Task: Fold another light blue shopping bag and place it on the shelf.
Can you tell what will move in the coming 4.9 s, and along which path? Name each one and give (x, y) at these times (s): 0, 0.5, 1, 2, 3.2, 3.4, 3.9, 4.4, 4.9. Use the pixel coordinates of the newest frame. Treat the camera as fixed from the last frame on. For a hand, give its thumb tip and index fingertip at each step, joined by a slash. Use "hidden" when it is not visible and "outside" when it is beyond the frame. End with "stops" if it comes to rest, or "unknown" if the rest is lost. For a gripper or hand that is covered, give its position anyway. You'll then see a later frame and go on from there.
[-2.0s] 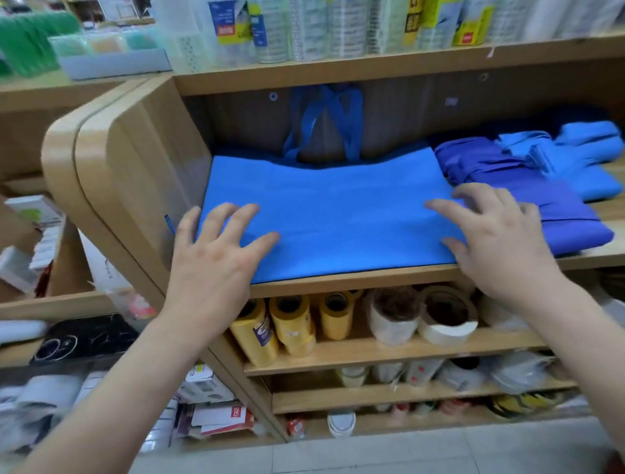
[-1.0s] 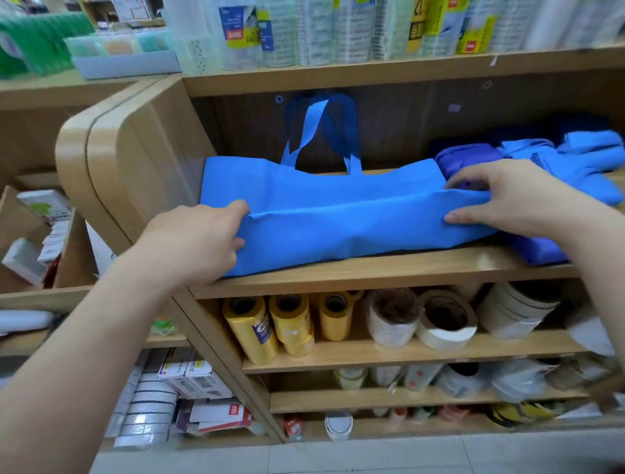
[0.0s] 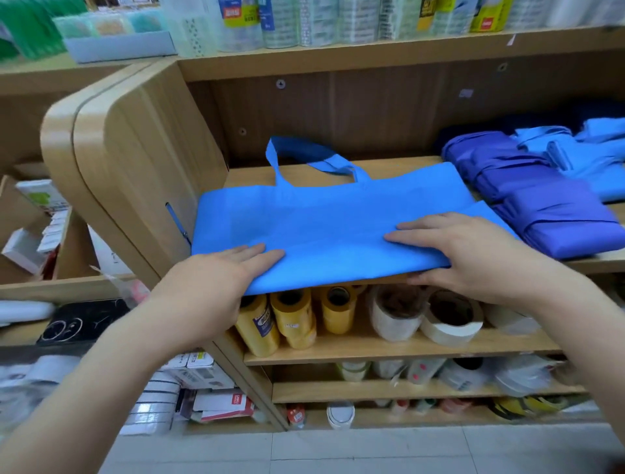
light blue shopping bag: (337, 230) (341, 244) (337, 240) (321, 258) (364, 230) (354, 226) (356, 236) (356, 202) (350, 141)
left hand: (242, 277)/(293, 236) (251, 245)/(260, 215) (272, 286)/(326, 234) (321, 255)/(332, 247) (343, 259)/(345, 240) (333, 228)/(330, 188) (323, 194)/(330, 182) (342, 150)/(322, 96) (323, 153)/(315, 119)
right hand: (404, 279)/(379, 231) (441, 205)/(446, 174) (382, 215)/(374, 176) (368, 274)/(351, 255) (370, 219)/(377, 217) (364, 209)/(369, 208) (365, 196)/(375, 184) (364, 151)/(394, 86) (393, 167)/(382, 156)

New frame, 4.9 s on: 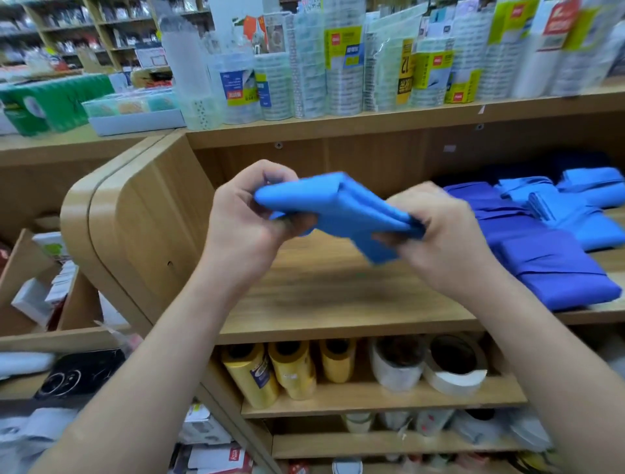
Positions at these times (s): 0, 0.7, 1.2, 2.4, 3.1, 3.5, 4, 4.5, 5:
light blue shopping bag: (337, 207) (347, 313) (348, 289) (349, 279) (346, 287) (348, 289) (369, 282) (371, 281) (370, 270)
left hand: (313, 219)/(303, 193) (298, 349)/(350, 319) (332, 305)/(331, 301) (354, 289)/(342, 256) (322, 237)/(322, 270) (341, 239)/(332, 267) (334, 326)/(322, 268) (266, 285)/(283, 278) (314, 339)/(310, 327)
right hand: (379, 227)/(368, 219) (384, 287)/(361, 284) (341, 281)/(343, 252) (379, 239)/(362, 235) (372, 256)/(358, 253) (339, 298)/(360, 280) (366, 289)/(371, 269) (378, 291)/(394, 284) (371, 286)/(381, 274)

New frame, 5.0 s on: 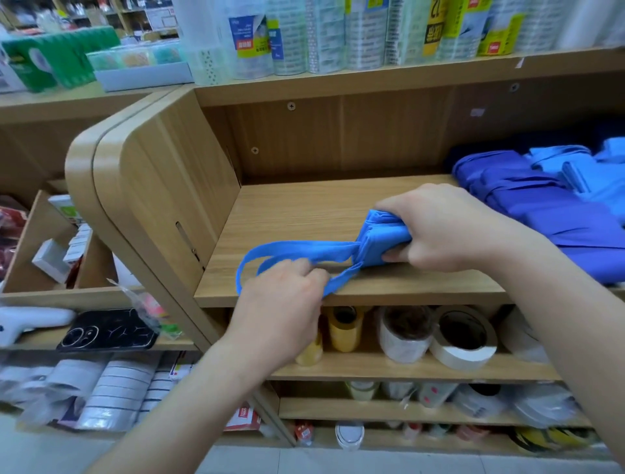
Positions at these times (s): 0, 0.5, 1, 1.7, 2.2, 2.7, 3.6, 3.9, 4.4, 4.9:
light blue shopping bag: (383, 237) (385, 230) (357, 233) (443, 288) (437, 288) (412, 306) (413, 251) (418, 246) (399, 224) (411, 200)
left hand: (321, 306)/(318, 293) (260, 266)/(320, 209) (354, 188)/(361, 133) (366, 240)/(379, 183) (297, 249)/(308, 256) (294, 242)/(374, 242) (375, 241)/(367, 209) (404, 290)/(400, 228) (384, 238)/(372, 207) (402, 242)/(401, 218)
right hand: (382, 254)/(394, 240) (379, 245)/(356, 196) (377, 256)/(343, 245) (421, 200)/(403, 218) (410, 254)/(381, 185) (388, 286)/(340, 200) (396, 243)/(407, 213) (404, 218)/(425, 211) (391, 221)/(409, 180) (413, 193)/(435, 174)

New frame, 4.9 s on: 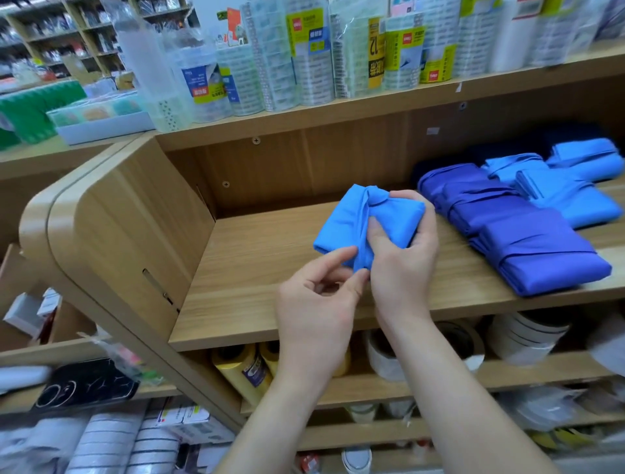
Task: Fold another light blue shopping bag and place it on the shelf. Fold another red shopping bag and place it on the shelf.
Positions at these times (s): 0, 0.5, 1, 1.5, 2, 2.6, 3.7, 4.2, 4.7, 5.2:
light blue shopping bag: (369, 227) (357, 238) (350, 272) (491, 318) outside outside outside outside stops
left hand: (365, 268)/(360, 245) (357, 270)/(339, 241) (334, 258)/(325, 231) (469, 369)/(513, 373) outside outside (546, 189)/(533, 167) (560, 161)/(561, 162) outside outside
right hand: (372, 218)/(388, 199) (397, 210)/(396, 198) (366, 252)/(376, 217) (512, 294)/(506, 280) outside outside outside outside outside outside

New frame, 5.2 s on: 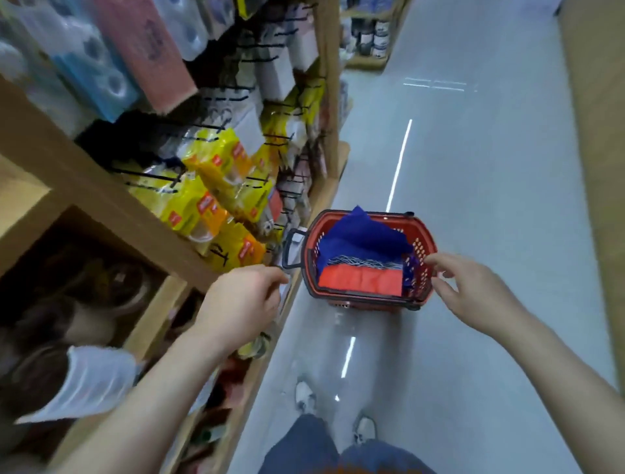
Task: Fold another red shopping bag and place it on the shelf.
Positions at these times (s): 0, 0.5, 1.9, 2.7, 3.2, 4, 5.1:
red shopping bag with black handles: (360, 278) (360, 278) (361, 227) (371, 220) (264, 280) outside hidden
left hand: (275, 289)/(288, 281) (335, 252)/(342, 253) (346, 209)/(350, 201) (327, 214)/(325, 187) (274, 291)/(262, 253) unknown
right hand: (434, 282)/(423, 265) (423, 260)/(426, 256) (398, 197)/(415, 167) (418, 175)/(421, 165) (268, 233)/(231, 207) unknown

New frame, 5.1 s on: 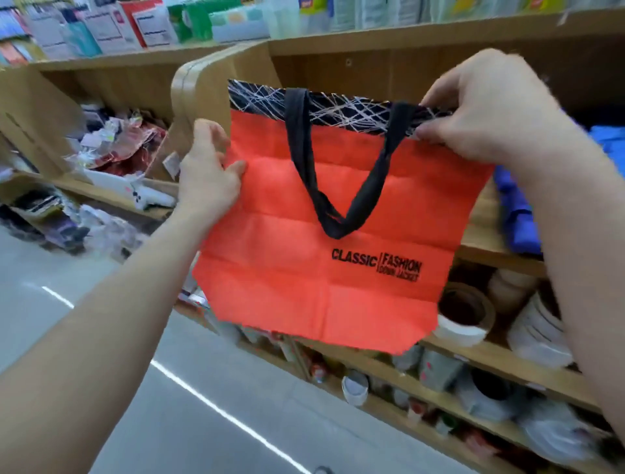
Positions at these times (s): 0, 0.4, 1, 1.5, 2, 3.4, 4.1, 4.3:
red shopping bag with black handles: (337, 225) (338, 189) (332, 198) (330, 174) (327, 174) (340, 185) (347, 210) (322, 183)
left hand: (240, 163)/(229, 142) (266, 163)/(272, 150) (255, 248)/(292, 214) (279, 181)/(278, 162) (279, 214)/(302, 191) (308, 223)/(334, 179) (286, 214)/(322, 201) (297, 199)/(313, 204)
right hand: (411, 129)/(415, 109) (332, 174)/(341, 136) (340, 182)/(341, 142) (365, 124)/(359, 139) (358, 204)/(351, 185) (372, 195)/(365, 176) (359, 175)/(359, 164) (322, 174)/(327, 176)

